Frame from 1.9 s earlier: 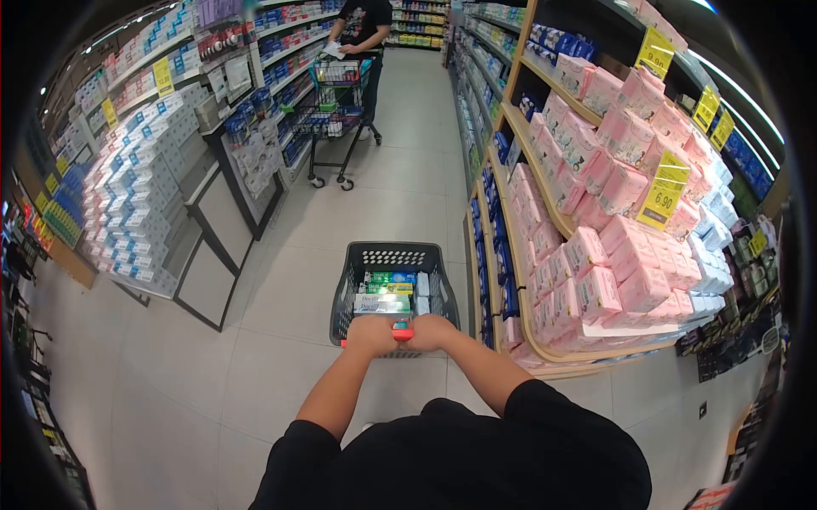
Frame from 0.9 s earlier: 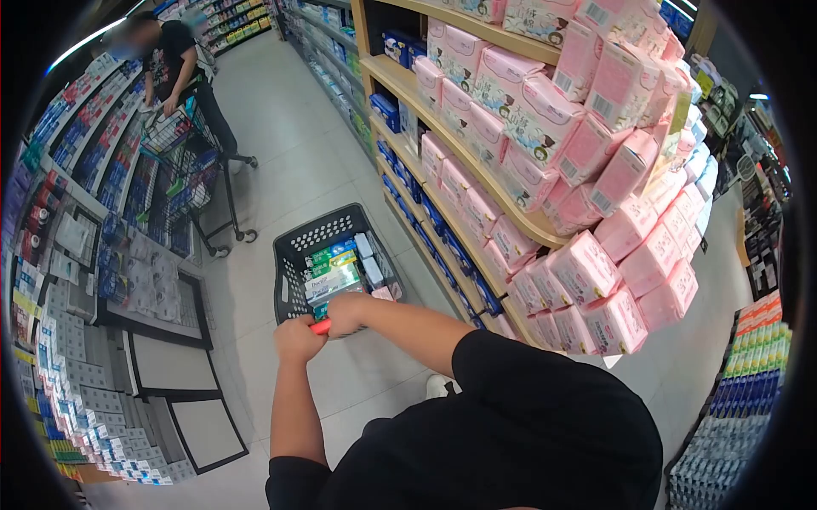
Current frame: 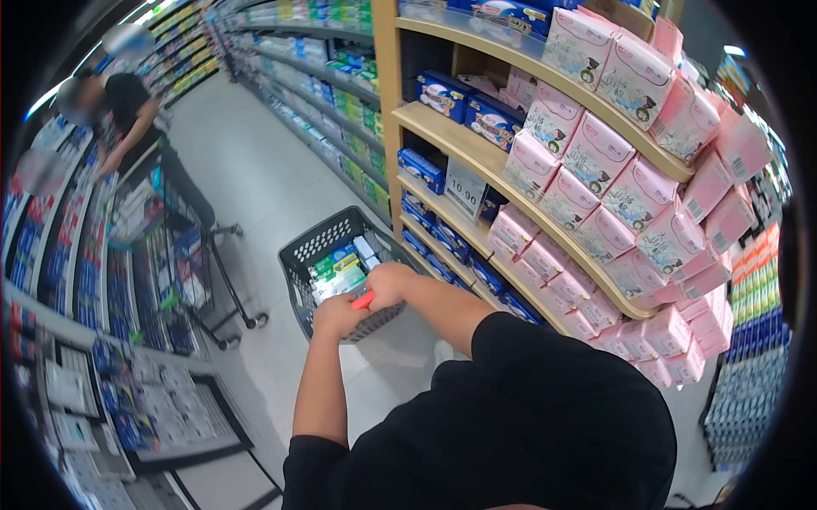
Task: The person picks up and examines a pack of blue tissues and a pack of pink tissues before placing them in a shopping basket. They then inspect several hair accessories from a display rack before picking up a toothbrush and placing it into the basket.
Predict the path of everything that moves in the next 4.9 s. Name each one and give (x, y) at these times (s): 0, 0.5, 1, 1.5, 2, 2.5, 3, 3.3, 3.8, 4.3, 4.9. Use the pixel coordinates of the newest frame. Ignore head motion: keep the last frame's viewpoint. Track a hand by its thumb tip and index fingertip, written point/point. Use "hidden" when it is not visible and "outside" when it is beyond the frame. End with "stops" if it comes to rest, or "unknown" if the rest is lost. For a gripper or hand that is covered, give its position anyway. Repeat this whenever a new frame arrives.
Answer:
dark shopping basket with red handle: (342, 269) (322, 181) (288, 143) (254, 128) (252, 106) (252, 90) (241, 86) (232, 85) (228, 81) (227, 75) (219, 73)
left hand: (368, 313)/(354, 309) (314, 224)/(309, 226) (287, 173)/(281, 179) (269, 139)/(264, 148) (258, 119)/(253, 125) (248, 105)/(244, 108) (242, 95)/(240, 100) (239, 91)/(237, 97) (233, 83)/(232, 89) (226, 82)/(227, 86) (220, 76)/(221, 79)
right hand: (375, 310)/(380, 298) (323, 218)/(323, 212) (290, 167)/(294, 163) (273, 140)/(277, 137) (259, 118)/(263, 115) (251, 102)/(254, 102) (245, 95)/(247, 94) (241, 90)/(244, 90) (236, 85)/(239, 85) (230, 80)/(231, 81) (224, 76)/(226, 77)

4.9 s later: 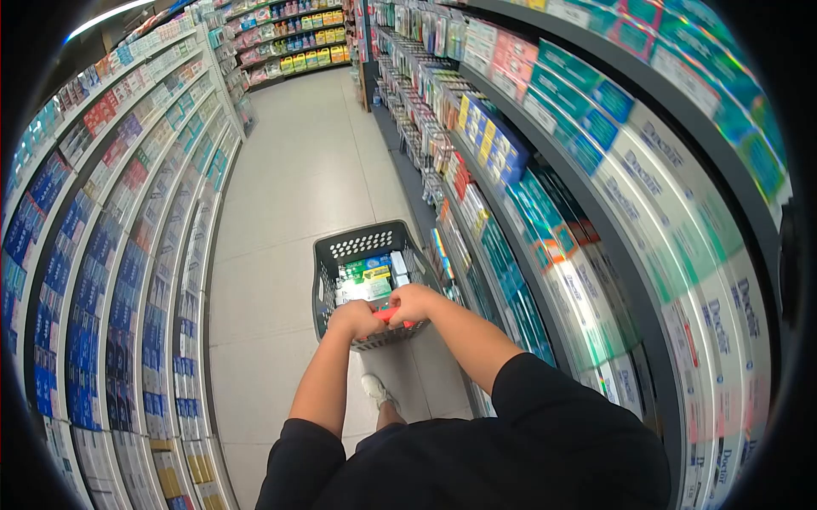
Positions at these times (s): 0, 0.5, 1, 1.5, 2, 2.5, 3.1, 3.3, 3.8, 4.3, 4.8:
dark shopping basket with red handle: (370, 277) (344, 197) (343, 148) (340, 109) (327, 93) (324, 81) (329, 67) (328, 63) (321, 59) (319, 55) (319, 47)
left hand: (380, 329)/(374, 322) (360, 236)/(356, 238) (348, 174)/(344, 178) (336, 129)/(333, 128) (333, 102)/(329, 105) (328, 87)/(327, 89) (327, 75)/(326, 78) (327, 70)/(326, 73) (330, 62)/(330, 66) (327, 58)/(327, 60) (323, 50)/(322, 52)
right hand: (394, 330)/(396, 311) (372, 236)/(377, 226) (355, 175)/(359, 169) (342, 127)/(347, 125) (337, 108)/(340, 109) (334, 92)/(338, 92) (332, 76)/(334, 78) (332, 72)/(333, 72) (332, 63)/(335, 64) (331, 57)/(335, 57) (326, 52)/(328, 54)

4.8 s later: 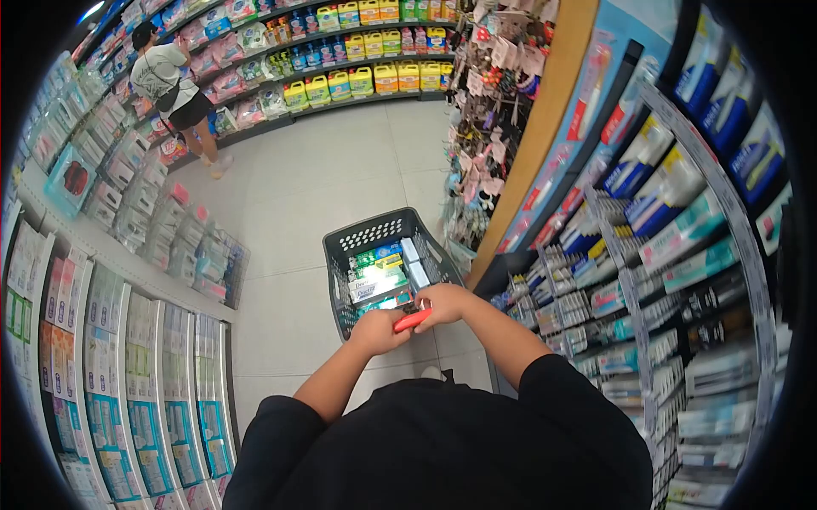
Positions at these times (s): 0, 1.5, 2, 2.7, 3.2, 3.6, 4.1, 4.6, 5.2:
dark shopping basket with red handle: (384, 268) (351, 119) (372, 109) (384, 107) stops
brown and black coil hair tie with smiley charm on card: hidden (481, 85) (481, 85) (481, 85) (479, 86) (462, 76) (428, 79) (416, 85) (419, 86)
left hand: (408, 334)/(402, 326) (340, 143)/(341, 144) (333, 123)/(333, 123) (351, 115)/(351, 120) (372, 126)/(376, 132) (371, 124)/(375, 132) (375, 120)/(377, 127) (371, 125)/(375, 131) (371, 126)/(373, 133)
right hand: (420, 334)/(423, 307) (347, 149)/(358, 144) (337, 133)/(346, 135) (432, 98)/(440, 96) (456, 71)/(472, 75) (449, 56)/(447, 60) (411, 59)/(414, 62) (408, 66)/(404, 66) (407, 67)/(408, 67)

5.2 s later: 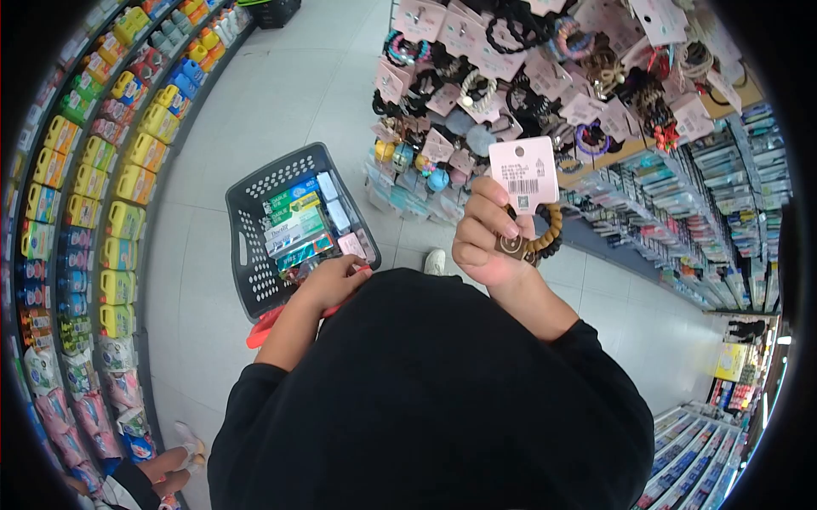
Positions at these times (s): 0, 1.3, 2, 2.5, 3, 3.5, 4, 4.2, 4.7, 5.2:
dark shopping basket with red handle: (299, 229) (276, 234) (285, 228) stops
brown and black coil hair tie with smiley charm on card: (527, 199) (447, 69) (589, 140) (578, 133) (549, 126) (491, 112) (427, 100) (437, 92) (443, 77) (440, 65)
left hand: (369, 274)/(362, 269) (356, 274)/(352, 269) (355, 276)/(353, 272) (357, 273)/(355, 273) (354, 273)/(348, 271) stops
right hand: (533, 213)/(507, 200) (463, 59)/(450, 66) (555, 127)/(569, 142) (545, 120)/(559, 135) (511, 115)/(526, 128) (489, 110)/(461, 108) (453, 90)/(441, 97) (460, 81)/(450, 89) (461, 69)/(451, 76) (456, 54)/(450, 64)

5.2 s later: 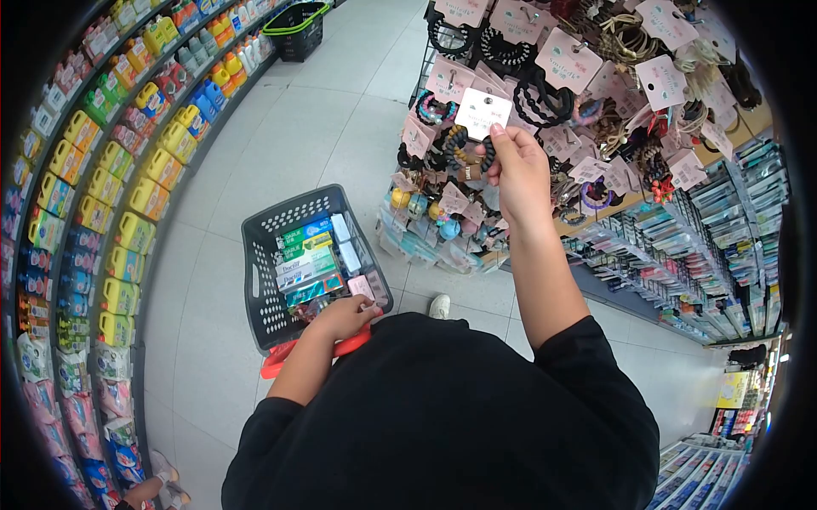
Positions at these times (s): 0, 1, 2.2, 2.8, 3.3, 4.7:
brown and black coil hair tie with smiley charm on card: (477, 131) (513, 134) stops
thin brown hair ties on card: (585, 175) (585, 175) (560, 216) (603, 249) (609, 201) (588, 179)
right hand: (494, 125)/(486, 132) (561, 173)/(611, 178) (573, 210)/(565, 197) (640, 250)/(595, 213) (591, 199)/(610, 192) (568, 178)/(604, 178)

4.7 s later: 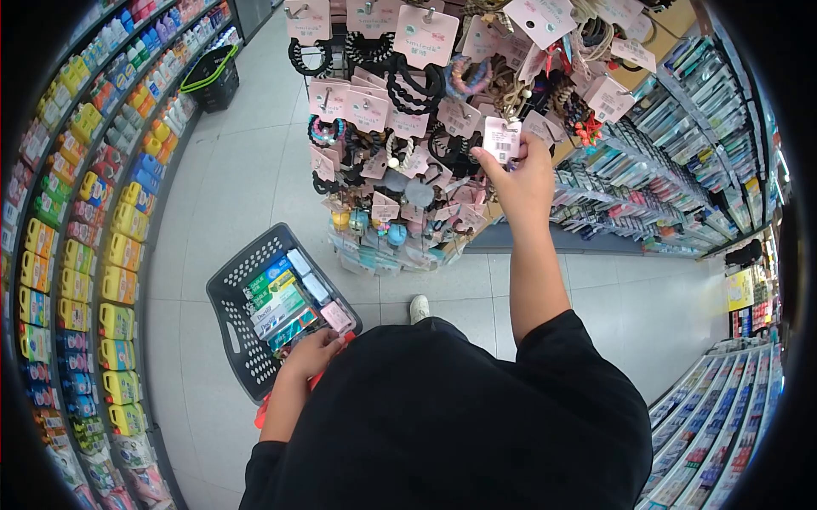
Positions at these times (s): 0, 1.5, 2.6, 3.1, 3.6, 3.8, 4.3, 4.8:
purple hair tie on card: (537, 133) (555, 156) (517, 165) (558, 161) (536, 151) stops
right hand: (477, 153)/(518, 139) (526, 142)/(563, 153) (484, 173)/(510, 158) (524, 153)/(565, 163) (508, 147)/(555, 149) (523, 158)/(565, 161) (576, 111)/(646, 131) (592, 98)/(635, 109)

